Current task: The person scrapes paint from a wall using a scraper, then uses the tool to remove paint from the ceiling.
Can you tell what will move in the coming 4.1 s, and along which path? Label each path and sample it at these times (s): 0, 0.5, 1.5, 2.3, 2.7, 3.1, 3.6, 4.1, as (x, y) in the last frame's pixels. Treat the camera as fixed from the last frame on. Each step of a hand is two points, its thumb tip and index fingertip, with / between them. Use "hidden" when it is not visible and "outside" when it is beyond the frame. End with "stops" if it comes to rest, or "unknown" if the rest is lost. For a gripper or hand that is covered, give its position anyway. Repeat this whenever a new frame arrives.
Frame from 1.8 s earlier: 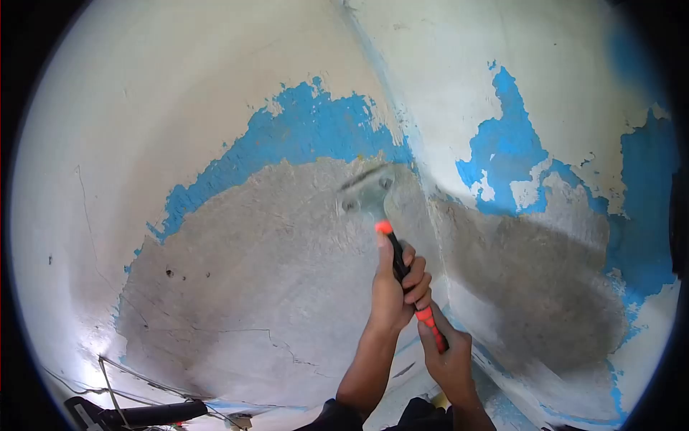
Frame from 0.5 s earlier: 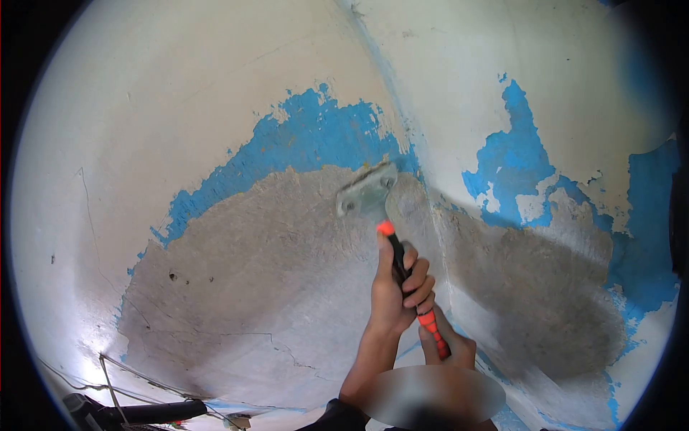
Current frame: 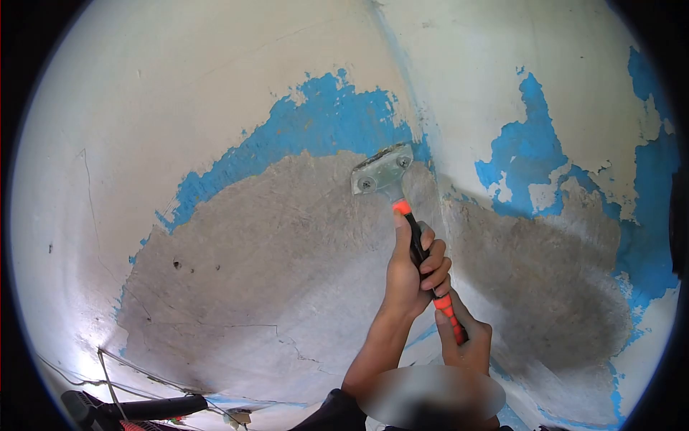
paint scraper with orange and black handle: (415, 230) (411, 236) (423, 239) (421, 248) (425, 242) (426, 238) (430, 226) (426, 240)
left hand: (391, 216)/(427, 244) (385, 221)/(421, 251) (404, 221)/(436, 251) (399, 229)/(432, 260) (407, 225)/(438, 255) (406, 218)/(436, 248) (411, 208)/(440, 239) (408, 219)/(438, 250)

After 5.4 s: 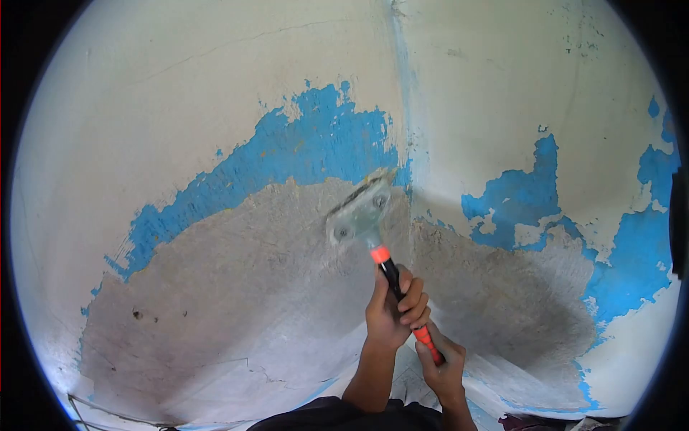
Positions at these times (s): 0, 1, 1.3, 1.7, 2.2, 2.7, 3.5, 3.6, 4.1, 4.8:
paint scraper with orange and black handle: (390, 273) (389, 298) (399, 275) (410, 272) (403, 270) (399, 268) (408, 252) (404, 262) (401, 268) (399, 268)
left hand: (372, 270)/(400, 289) (372, 292)/(395, 313) (379, 271)/(406, 295) (392, 265)/(418, 286) (387, 262)/(415, 284) (385, 259)/(412, 282) (390, 245)/(419, 268) (388, 253)/(417, 275) (385, 258)/(413, 283) (381, 258)/(413, 283)
right hand: (417, 345)/(427, 319) (407, 358)/(416, 338) (416, 346)/(424, 325) (419, 346)/(426, 326) (411, 348)/(418, 327) (409, 343)/(418, 321) (420, 331)/(427, 308) (419, 338)/(425, 315) (414, 341)/(422, 318) (415, 344)/(426, 321)

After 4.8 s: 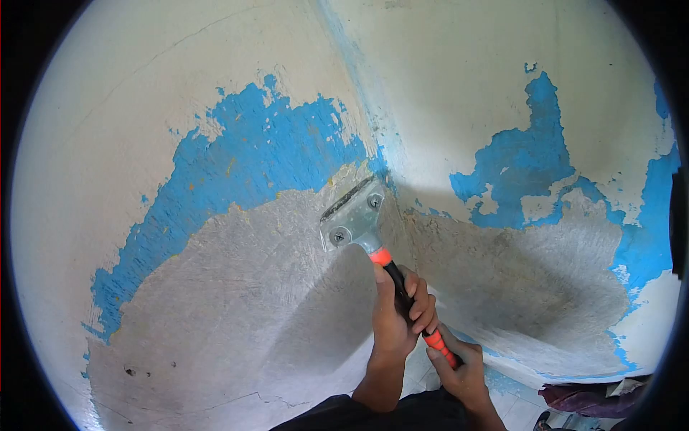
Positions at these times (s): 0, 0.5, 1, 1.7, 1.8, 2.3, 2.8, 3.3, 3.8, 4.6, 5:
paint scraper with orange and black handle: (394, 274) (398, 266) (397, 272) (400, 263) (398, 267) (396, 266) (398, 248) (398, 266) (402, 262) (402, 262) (398, 268)
left hand: (368, 268)/(412, 289) (371, 261)/(415, 282) (367, 269)/(413, 290) (373, 259)/(418, 279) (372, 263)/(416, 285) (367, 265)/(414, 286) (366, 242)/(414, 269) (364, 266)/(413, 289) (371, 257)/(421, 280) (371, 257)/(416, 280) (368, 262)/(414, 286)
right hand: (429, 352)/(437, 324) (435, 344)/(444, 314) (437, 348)/(443, 318) (441, 339)/(445, 310) (438, 344)/(444, 315) (436, 342)/(442, 313) (438, 332)/(443, 302) (437, 347)/(442, 315) (444, 346)/(450, 317) (441, 349)/(448, 320) (438, 353)/(445, 323)

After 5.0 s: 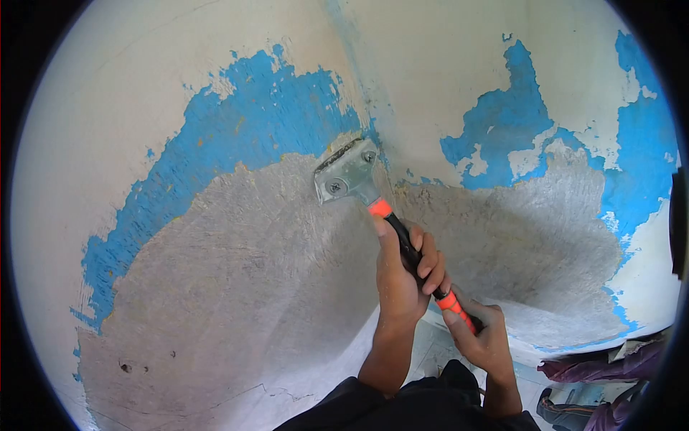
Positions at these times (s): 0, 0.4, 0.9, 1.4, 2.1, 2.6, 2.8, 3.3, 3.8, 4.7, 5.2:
paint scraper with orange and black handle: (399, 231) (400, 225) (393, 269) (392, 244) (394, 226) (392, 241) (393, 243) (394, 245) (397, 241) (402, 229) (397, 236)
left hand: (371, 223)/(418, 244) (369, 211)/(416, 234) (372, 263)/(406, 279) (371, 237)/(405, 236) (370, 206)/(405, 207) (373, 232)/(408, 227) (369, 233)/(406, 231) (369, 234)/(408, 232) (376, 240)/(411, 236) (383, 228)/(419, 235) (380, 233)/(415, 239)
right hand: (446, 315)/(449, 286) (443, 309)/(446, 283) (423, 350)/(422, 323) (425, 353)/(424, 314) (419, 376)/(417, 306) (429, 361)/(419, 315) (432, 363)/(420, 316) (432, 353)/(423, 306) (436, 324)/(425, 290) (439, 305)/(430, 278) (435, 306)/(427, 278)

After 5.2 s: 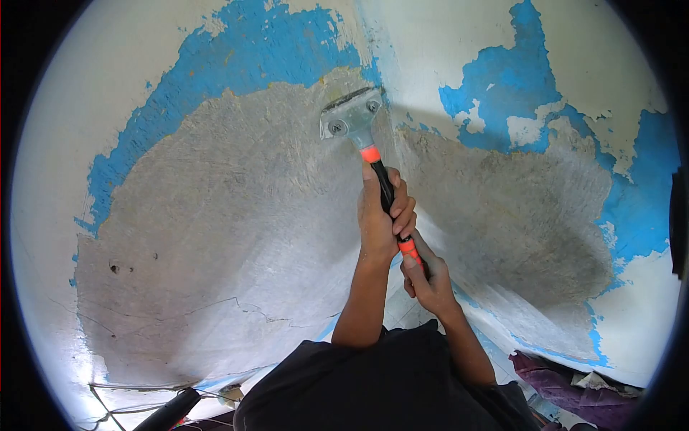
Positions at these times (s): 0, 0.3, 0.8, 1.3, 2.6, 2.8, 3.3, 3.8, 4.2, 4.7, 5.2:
paint scraper with orange and black handle: (382, 176) (381, 175) (381, 165) (380, 169) (383, 164) (380, 177) (388, 164) (389, 178) (387, 173) (386, 171) (387, 161)
left hand: (360, 168)/(398, 182) (358, 167)/(395, 182) (358, 158)/(397, 174) (359, 157)/(399, 173) (359, 148)/(399, 165) (356, 162)/(396, 178) (363, 151)/(402, 168) (369, 165)/(403, 183) (365, 154)/(402, 177) (365, 156)/(401, 178) (365, 145)/(401, 166)

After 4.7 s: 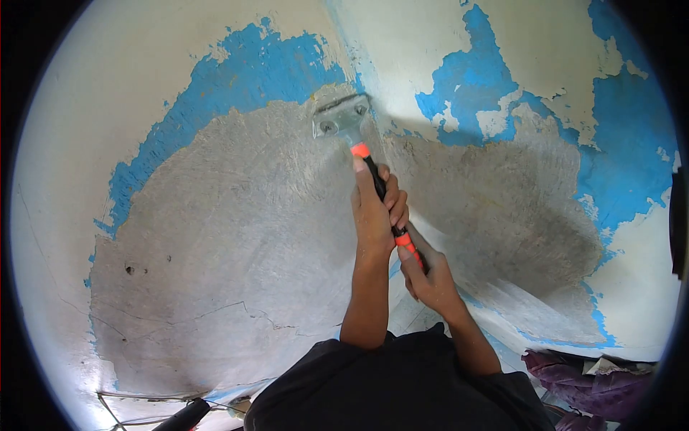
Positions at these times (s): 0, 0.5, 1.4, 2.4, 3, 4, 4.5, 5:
paint scraper with orange and black handle: (375, 173) (374, 165) (373, 179) (371, 188) (363, 204) (378, 178) stops
right hand: (403, 251)/(403, 223) (401, 243)/(401, 217) (399, 247)/(401, 220) (389, 260)/(392, 230) (408, 281)/(388, 284) (401, 255)/(389, 275) (403, 251)/(392, 276) (401, 248)/(390, 273)

